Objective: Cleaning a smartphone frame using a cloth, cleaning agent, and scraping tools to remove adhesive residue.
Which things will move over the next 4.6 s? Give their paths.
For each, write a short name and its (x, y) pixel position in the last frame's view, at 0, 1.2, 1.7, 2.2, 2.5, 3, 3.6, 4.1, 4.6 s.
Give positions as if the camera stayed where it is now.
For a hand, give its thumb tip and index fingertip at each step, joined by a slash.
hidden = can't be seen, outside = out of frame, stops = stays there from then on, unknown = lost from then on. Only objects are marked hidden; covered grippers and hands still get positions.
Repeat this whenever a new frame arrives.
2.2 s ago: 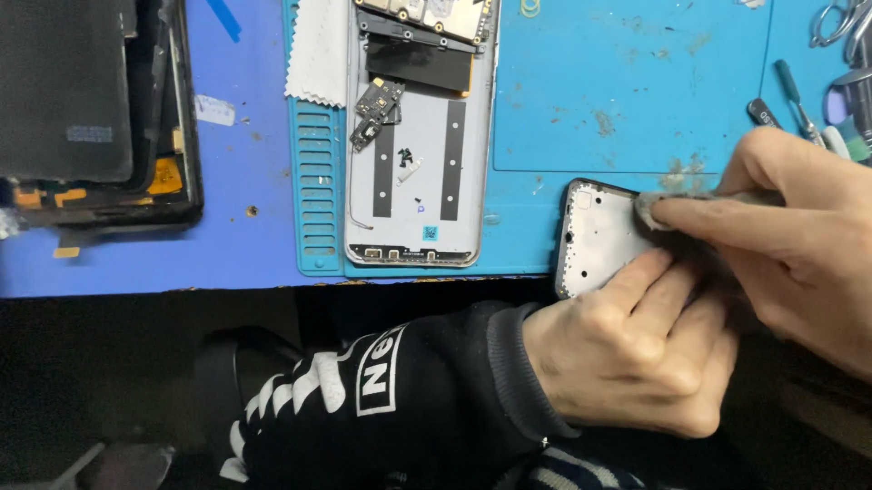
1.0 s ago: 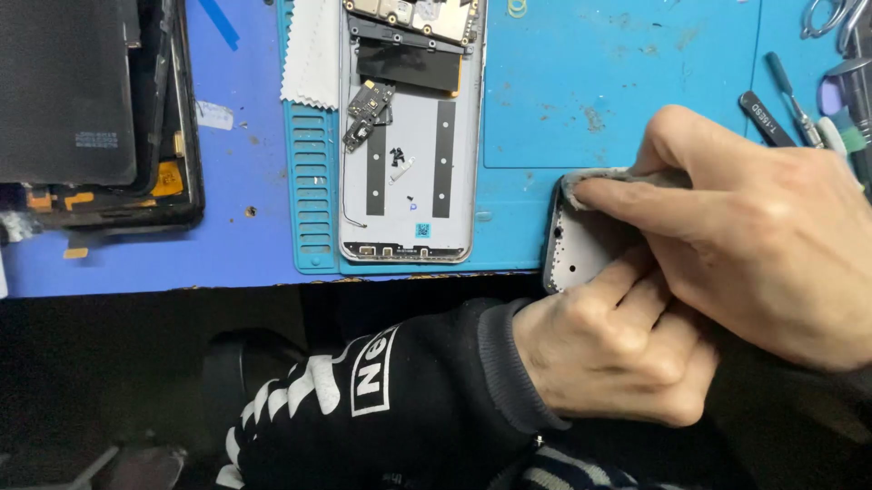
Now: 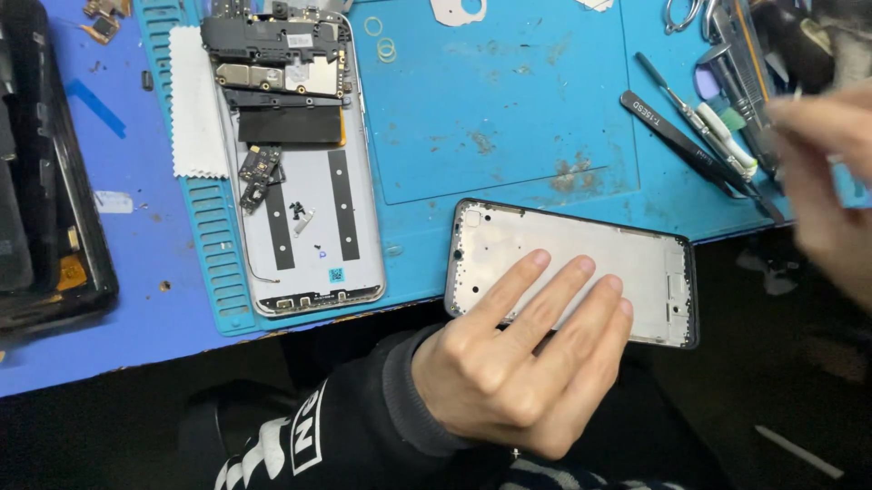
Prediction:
black-edged silver phone frame: (572, 274) (548, 276) (532, 273) (536, 278) (540, 280) (537, 282) (535, 280) (541, 281) (542, 284)
metal scraping spatula: (704, 132) (695, 187) (636, 229) (649, 254) (648, 255) (627, 252) (625, 256) (635, 266) (626, 254)
left hand: (604, 336)/(613, 298) (550, 325)/(556, 282) (546, 325)/(547, 282) (549, 328)/(541, 289) stops
right hand: (751, 153)/(747, 121) (685, 261)/(637, 192) (610, 205)/(597, 224) (575, 241)/(576, 238) (562, 239)/(568, 239) (548, 241)/(560, 242) (546, 244)/(577, 244) stops

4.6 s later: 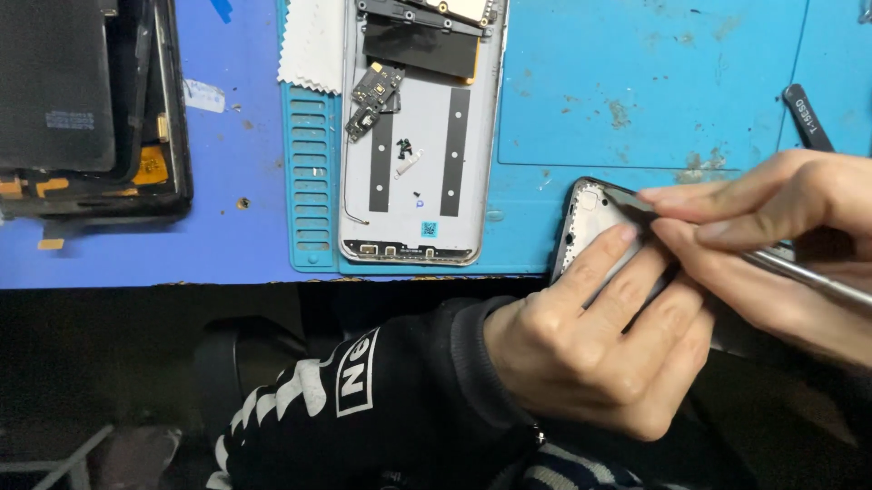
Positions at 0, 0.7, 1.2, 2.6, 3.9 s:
black-edged silver phone frame: (670, 272) (677, 275) (687, 278) (740, 280) outside
metal scraping spatula: (763, 259) (772, 259) hidden (734, 129) (734, 129)
green and white toothbrush: outside outside outside (708, 220) outside
left hand: (668, 326)/(664, 283) (674, 327)/(665, 284) (681, 321)/(692, 283) (695, 342)/(713, 302) (724, 355)/(771, 332)
right hand: (674, 234)/(711, 231) (680, 231)/(709, 228) (811, 223)/(801, 196) (676, 225)/(685, 201) outside

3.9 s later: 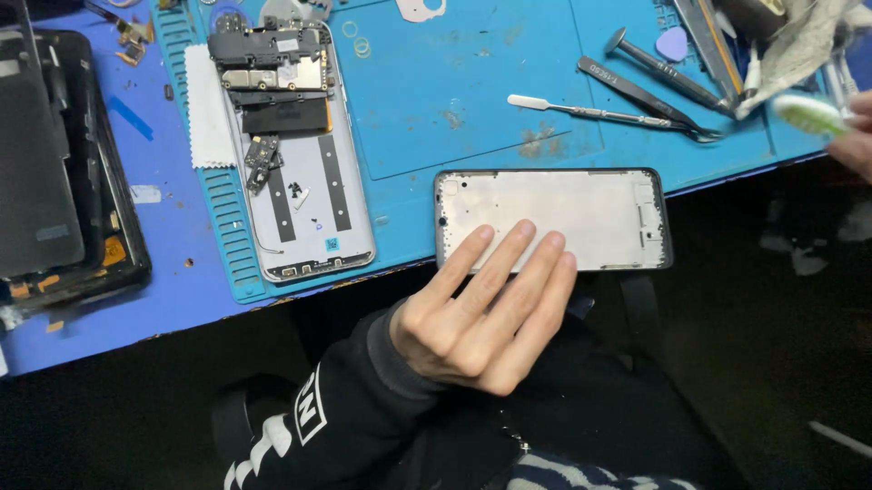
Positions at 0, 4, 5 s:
black-edged silver phone frame: (552, 220) (496, 144) (496, 144)
frayed grey cleaning rag: (797, 48) (190, 251) (139, 264)
left hand: (547, 282)/(566, 255) outside outside

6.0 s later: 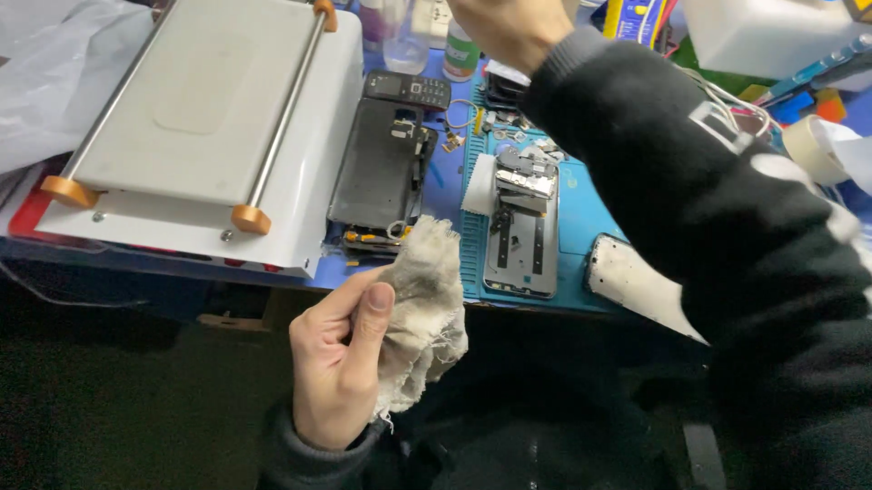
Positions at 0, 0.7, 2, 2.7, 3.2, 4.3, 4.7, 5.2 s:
black-edged silver phone frame: (654, 291) (654, 291) (645, 297) (648, 373) (654, 382) (669, 394) stops
frayed grey cleaning rag: (422, 313) (721, 371) hidden (840, 382) (765, 322) (797, 341) (737, 335) (710, 302)
left hand: (390, 286)/(418, 271) (704, 348)/(697, 342) (729, 307)/(761, 276) (693, 372)/(719, 348) (689, 368)/(693, 348) (691, 372)/(700, 358) (693, 377)/(700, 360) (685, 378)/(696, 363)
right hand: outside/(456, 0) (719, 395)/(711, 371) unknown

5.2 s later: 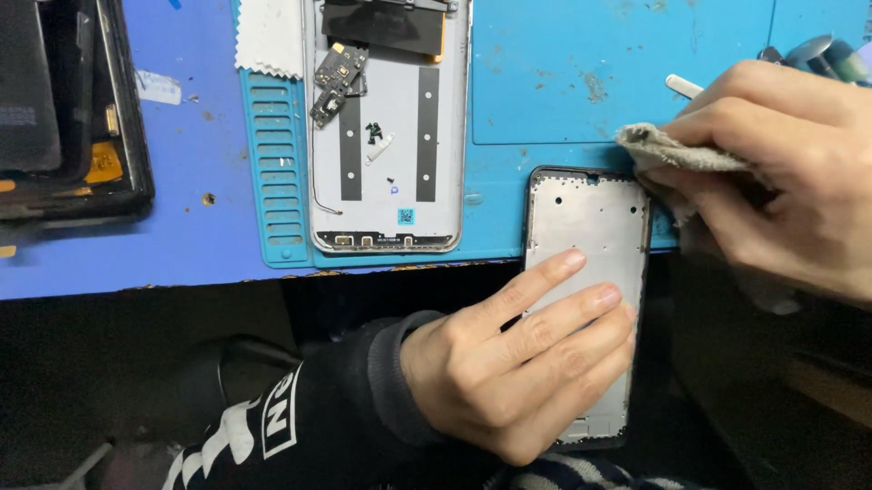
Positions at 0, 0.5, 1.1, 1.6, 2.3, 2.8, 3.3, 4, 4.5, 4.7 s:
frayed grey cleaning rag: (688, 166) (640, 158) (621, 148) (616, 150) (632, 152) (601, 151) (614, 155) (611, 151) (589, 152) (627, 149)
right hand: (657, 174)/(656, 141) (618, 166)/(619, 131) (594, 161)/(596, 133) (611, 171)/(599, 130) (599, 174)/(600, 138) (594, 180)/(584, 134) (613, 178)/(596, 132) (604, 184)/(589, 134) (588, 180)/(576, 134) (613, 175)/(599, 137)

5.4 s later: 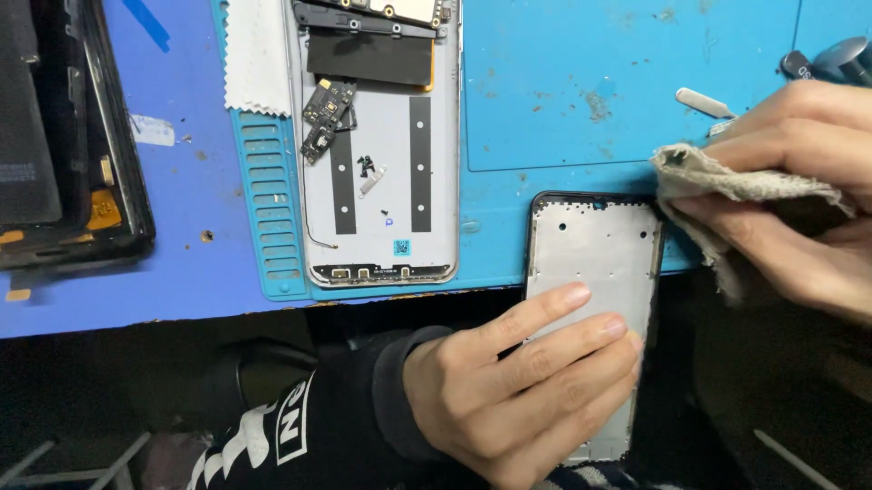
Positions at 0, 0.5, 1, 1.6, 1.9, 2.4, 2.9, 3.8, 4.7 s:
frayed grey cleaning rag: (729, 188) (618, 188) (624, 183) (597, 179) (600, 180) (605, 178) (612, 170) (662, 181) (739, 201)
left hand: (589, 376)/(624, 360) (588, 397)/(629, 362) (590, 384)/(626, 357) (588, 385)/(623, 360) (587, 390)/(621, 366) (587, 390)/(621, 370) (585, 392)/(620, 374) (593, 388)/(630, 370) (602, 384)/(638, 372)
right hand: (679, 204)/(676, 177) (622, 201)/(604, 154) (624, 201)/(609, 154) (605, 203)/(581, 153) (595, 202)/(575, 158) (580, 202)/(569, 155) (592, 201)/(577, 157) (637, 209)/(621, 156) (689, 214)/(690, 177)

